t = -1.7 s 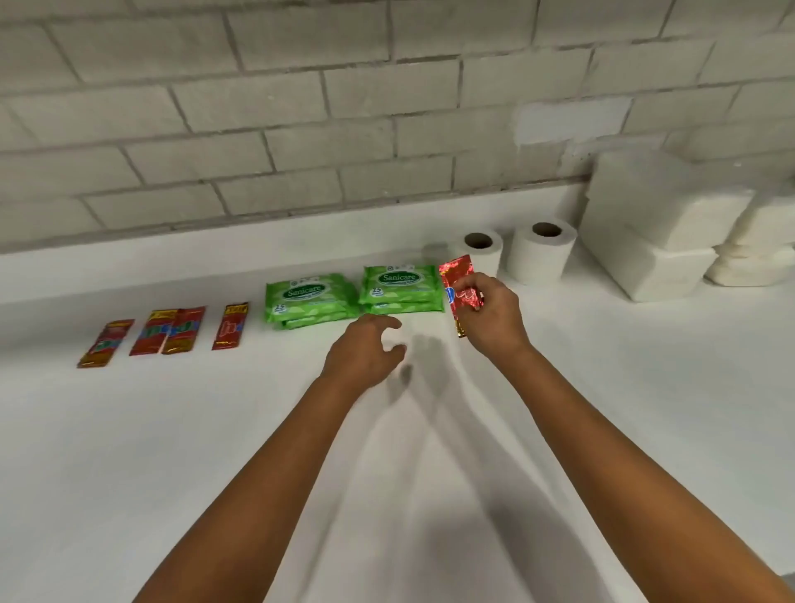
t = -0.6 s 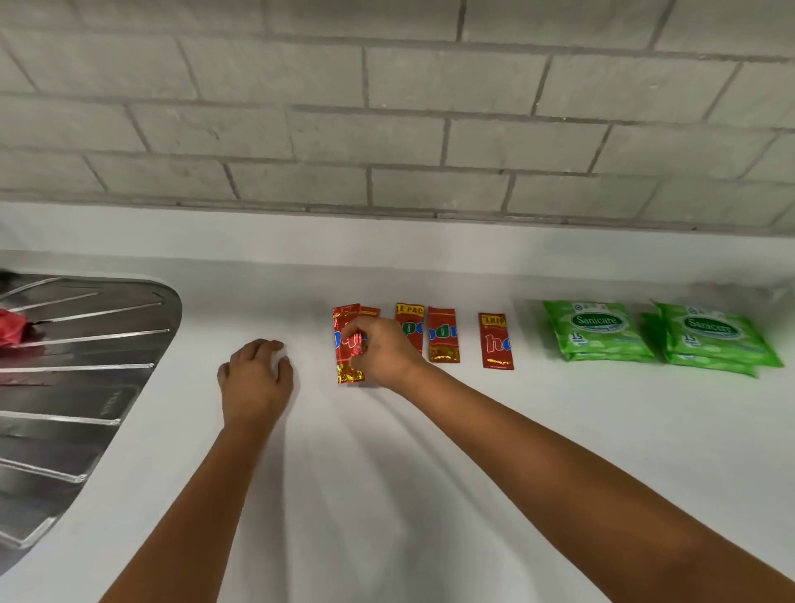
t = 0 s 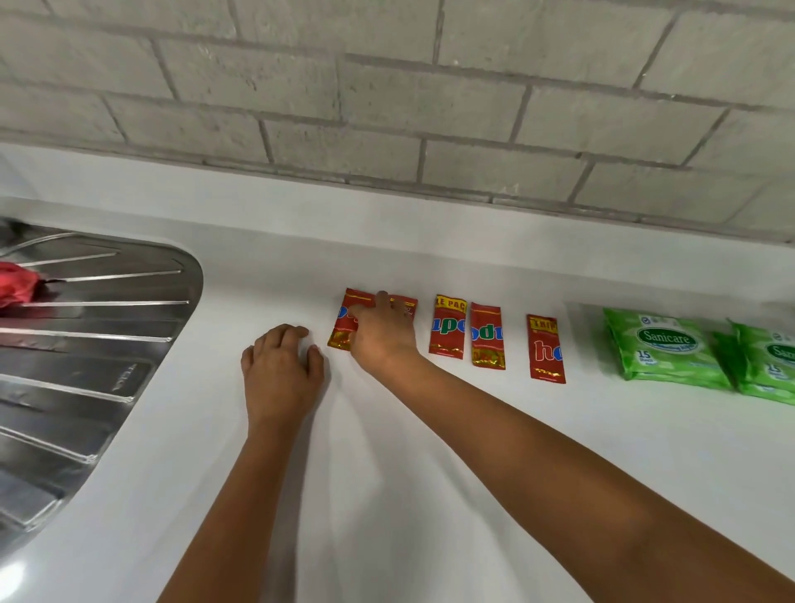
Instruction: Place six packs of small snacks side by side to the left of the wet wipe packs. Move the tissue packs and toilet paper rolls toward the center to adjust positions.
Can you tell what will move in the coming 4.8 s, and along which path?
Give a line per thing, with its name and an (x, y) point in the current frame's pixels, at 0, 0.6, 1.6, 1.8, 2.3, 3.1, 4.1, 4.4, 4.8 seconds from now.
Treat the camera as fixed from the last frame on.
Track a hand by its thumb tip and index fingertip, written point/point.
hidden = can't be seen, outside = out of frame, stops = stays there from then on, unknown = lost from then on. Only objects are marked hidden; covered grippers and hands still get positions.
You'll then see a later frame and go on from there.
left hand: (311, 352)/(303, 340) (490, 340)/(487, 313) outside outside outside outside outside outside outside
right hand: (357, 333)/(356, 307) (534, 331)/(517, 309) outside outside outside outside outside outside outside

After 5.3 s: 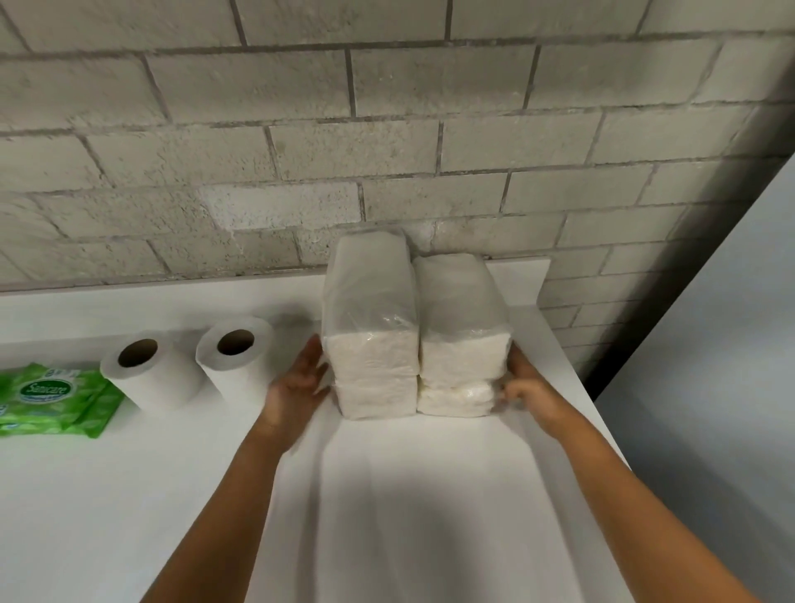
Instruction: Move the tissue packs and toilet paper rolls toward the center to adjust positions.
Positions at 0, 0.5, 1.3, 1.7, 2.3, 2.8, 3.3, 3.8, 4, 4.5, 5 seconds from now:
left hand: (322, 359)/(321, 331) (348, 301)/(368, 301) (339, 300)/(370, 309) (305, 353)/(331, 341) (320, 347)/(331, 341) (336, 297)/(368, 308) (336, 354)/(361, 353) (237, 350)/(243, 325) (168, 355)/(175, 328) (34, 380)/(25, 348) (153, 390)/(86, 346)
right hand: (494, 393)/(492, 333) (462, 366)/(463, 342) (488, 313)/(467, 315) (495, 367)/(507, 350) (505, 379)/(512, 345) (492, 315)/(471, 315) (492, 344)/(463, 353) (534, 276)/(530, 259) (364, 280)/(355, 257) (175, 359)/(191, 328) (222, 379)/(275, 327)

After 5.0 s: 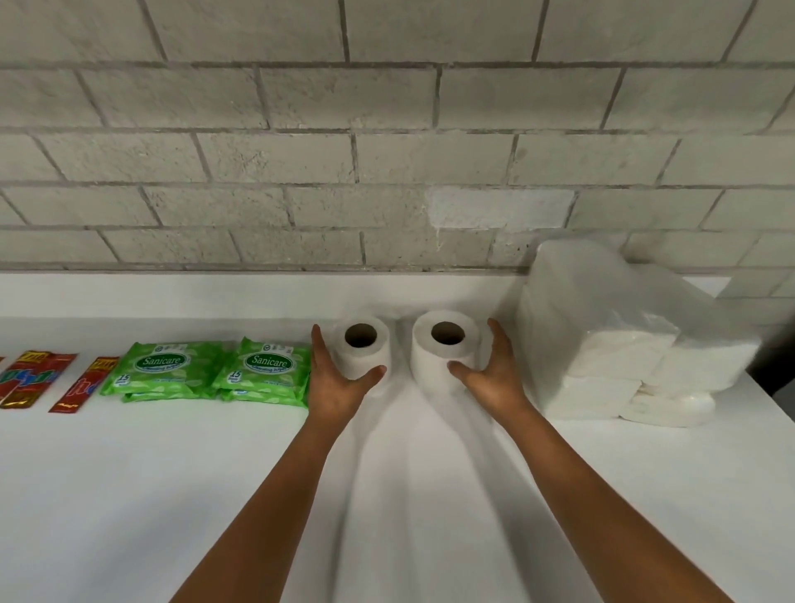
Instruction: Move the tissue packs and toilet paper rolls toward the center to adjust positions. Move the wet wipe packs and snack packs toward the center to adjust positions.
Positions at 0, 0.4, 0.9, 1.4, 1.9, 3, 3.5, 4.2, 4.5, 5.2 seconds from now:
thinner white toilet paper roll: (363, 351) (361, 352) (380, 349) stops
left hand: (387, 370)/(317, 325) (382, 362)/(319, 316) (408, 363)/(366, 333) (400, 372)/(370, 337) (401, 372)/(363, 339) (405, 375)/(367, 343) (360, 418)/(353, 395) (149, 439)/(155, 415) (92, 406)/(86, 388) (153, 364)/(157, 347)
right hand: (448, 366)/(487, 321) (434, 381)/(466, 335) (428, 385)/(459, 343) (435, 386)/(461, 348) (435, 385)/(463, 347) (441, 381)/(460, 350) (463, 412)/(477, 391) (289, 461)/(294, 442) (271, 425)/(299, 405) (275, 399)/(294, 358)

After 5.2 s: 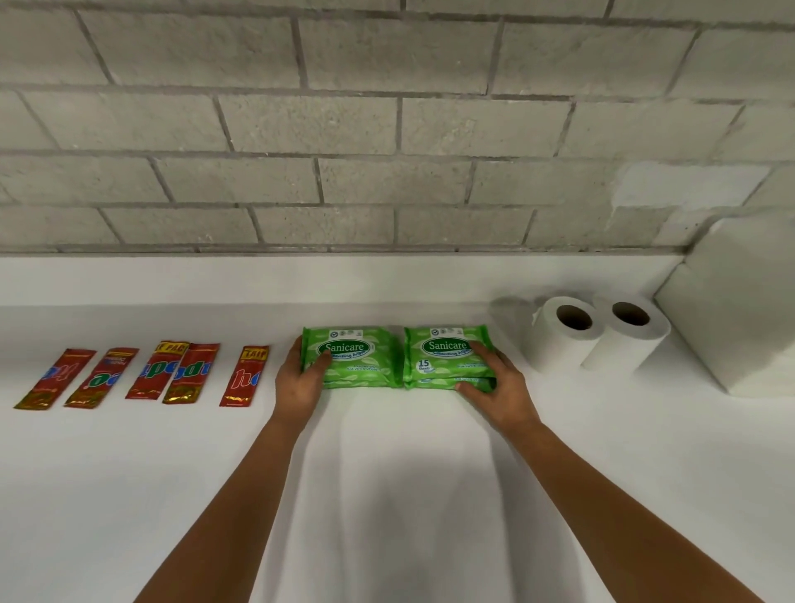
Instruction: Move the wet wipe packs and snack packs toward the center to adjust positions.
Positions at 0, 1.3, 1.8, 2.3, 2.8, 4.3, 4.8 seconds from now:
left hand: (328, 353)/(319, 335) (337, 364)/(324, 343) (347, 369)/(318, 339) (357, 379)/(329, 346) (351, 376)/(329, 348) (148, 403)/(161, 382) (163, 383)/(173, 364)
right hand: (457, 385)/(468, 343) (466, 382)/(481, 353) (469, 382)/(480, 349) (469, 379)/(474, 351) (467, 379)/(472, 351) (270, 451)/(253, 438) (246, 404)/(253, 385)

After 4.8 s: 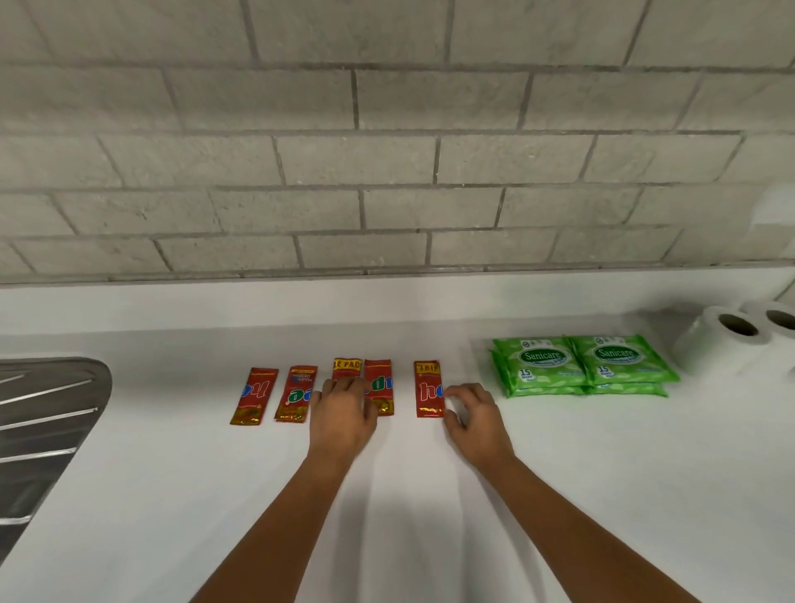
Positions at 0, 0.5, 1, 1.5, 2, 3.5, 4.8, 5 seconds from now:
red and gold snack sachet: (297, 394) (297, 394) (297, 394) (297, 394) (297, 394) (299, 389) (347, 385) (347, 385)
red snack sachet with yellow top: (345, 374) (345, 374) (345, 374) (345, 374) (346, 382) (372, 385) stops
red and gold snack sachet: (379, 387) (395, 383) stops
left hand: (369, 396)/(365, 378) (393, 397)/(387, 385) (397, 399)/(388, 383) (398, 401)/(389, 384) (349, 405)/(336, 390) (302, 411)/(292, 395) (342, 407)/(338, 386) (343, 406)/(338, 386)

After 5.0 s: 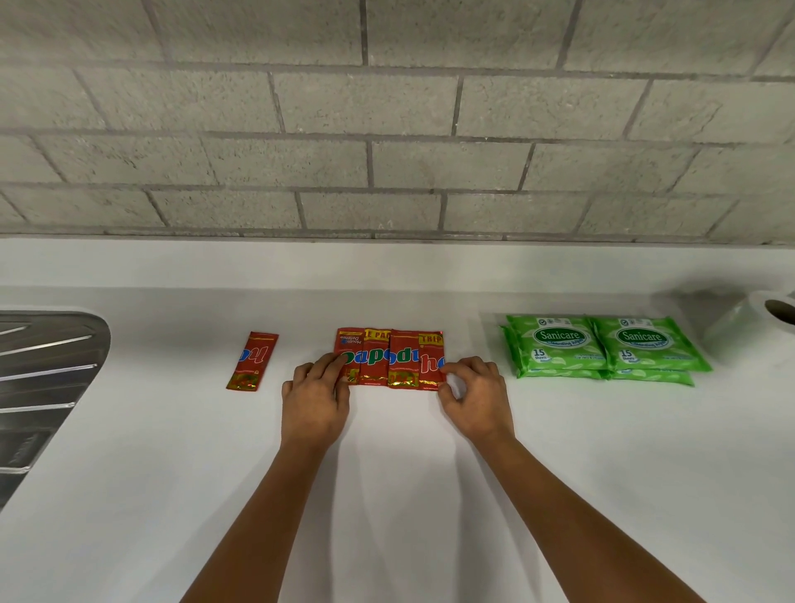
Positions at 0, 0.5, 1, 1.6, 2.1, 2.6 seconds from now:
red and gold snack sachet: (252, 361) (255, 357) (304, 353) (320, 355) stops
left hand: (343, 377)/(339, 355) (248, 387)/(241, 365) (302, 376)/(291, 362) (320, 378)/(308, 359) stops

